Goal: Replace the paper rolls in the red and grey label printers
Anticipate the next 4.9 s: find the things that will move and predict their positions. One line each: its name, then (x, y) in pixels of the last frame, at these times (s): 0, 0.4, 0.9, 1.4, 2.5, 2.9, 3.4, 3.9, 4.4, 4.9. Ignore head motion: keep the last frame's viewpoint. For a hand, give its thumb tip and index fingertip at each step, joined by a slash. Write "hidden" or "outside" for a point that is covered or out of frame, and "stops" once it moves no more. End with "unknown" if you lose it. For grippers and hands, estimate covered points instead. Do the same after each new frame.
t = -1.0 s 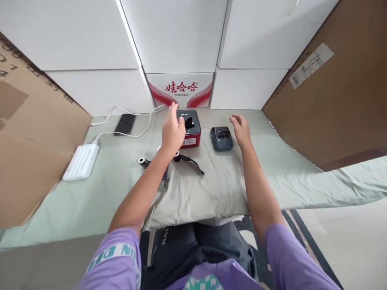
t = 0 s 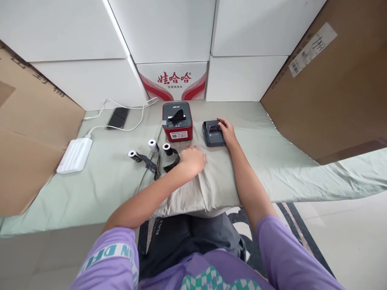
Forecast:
left hand: (204, 154)/(200, 148) (207, 147)/(204, 131) (207, 147)/(204, 130) (207, 146)/(204, 130) (206, 146)/(204, 131) (205, 146)/(204, 131) (205, 145)/(202, 131) (203, 143)/(202, 130) (202, 143)/(203, 130) (200, 142)/(204, 131)

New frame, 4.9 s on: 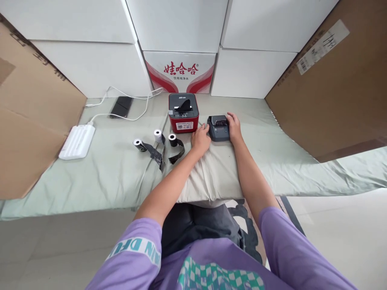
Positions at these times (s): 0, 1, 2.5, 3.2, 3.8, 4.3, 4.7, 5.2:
black paper roll with white end: (173, 140) (173, 140) (173, 140) (173, 140) (173, 141) (223, 103) (222, 117) (218, 120)
nearly empty black paper roll: hidden hidden (217, 116) (185, 133) stops
right hand: (227, 115)/(226, 114) (237, 115)/(232, 117) (221, 118)/(218, 113) (189, 133)/(184, 132) (175, 140)/(172, 137) (223, 109)/(225, 103) (220, 118)/(220, 115) (218, 123)/(218, 117)

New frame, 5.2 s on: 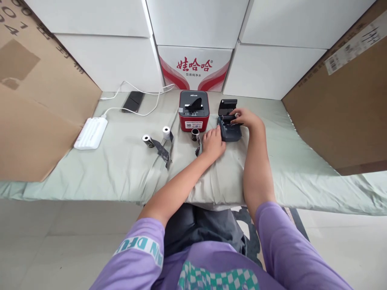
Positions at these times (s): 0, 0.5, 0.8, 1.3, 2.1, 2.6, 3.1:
left hand: (221, 141)/(219, 126) (221, 141)/(219, 126) (222, 142)/(219, 124) (222, 140)/(224, 116) (200, 104)/(207, 103) (176, 111)/(182, 113) (178, 106)/(183, 109)
right hand: (229, 123)/(229, 117) (232, 100)/(231, 100) (233, 99)/(233, 113) (217, 103)/(225, 115) (220, 91)/(220, 105) (219, 90)/(220, 89) (208, 100)/(208, 96)

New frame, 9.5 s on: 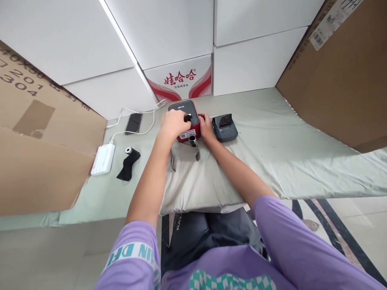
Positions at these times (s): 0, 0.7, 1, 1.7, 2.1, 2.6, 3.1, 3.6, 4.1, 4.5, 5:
black paper roll with white end: hidden hidden hidden hidden hidden hidden (226, 117) (225, 117) (225, 105) (175, 136) (177, 143)
left hand: (189, 123)/(187, 119) (175, 129)/(165, 111) (211, 140)/(206, 120) (218, 142)/(212, 125) (217, 141)/(212, 125) (215, 141)/(212, 125) (216, 140)/(213, 126) stops
right hand: (199, 115)/(198, 115) (199, 116)/(197, 119) (220, 97)/(217, 97) (229, 121)/(233, 111) (232, 121)/(231, 116) (239, 114)/(230, 113) (236, 108)/(229, 106) (226, 123)/(224, 118) (225, 110)/(225, 102) (170, 139)/(170, 136) (163, 145)/(164, 140)

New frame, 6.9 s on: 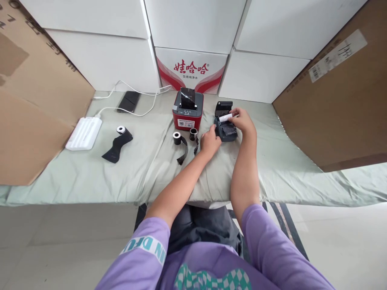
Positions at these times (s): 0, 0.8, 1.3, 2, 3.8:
left hand: (216, 137)/(215, 125) (216, 137)/(216, 124) (217, 137)/(216, 124) (217, 137)/(216, 125) (177, 107)/(179, 95)
right hand: (229, 120)/(229, 114) (233, 113)/(232, 110) (222, 112)/(223, 117) (214, 114)/(217, 118) (188, 113)/(192, 96)

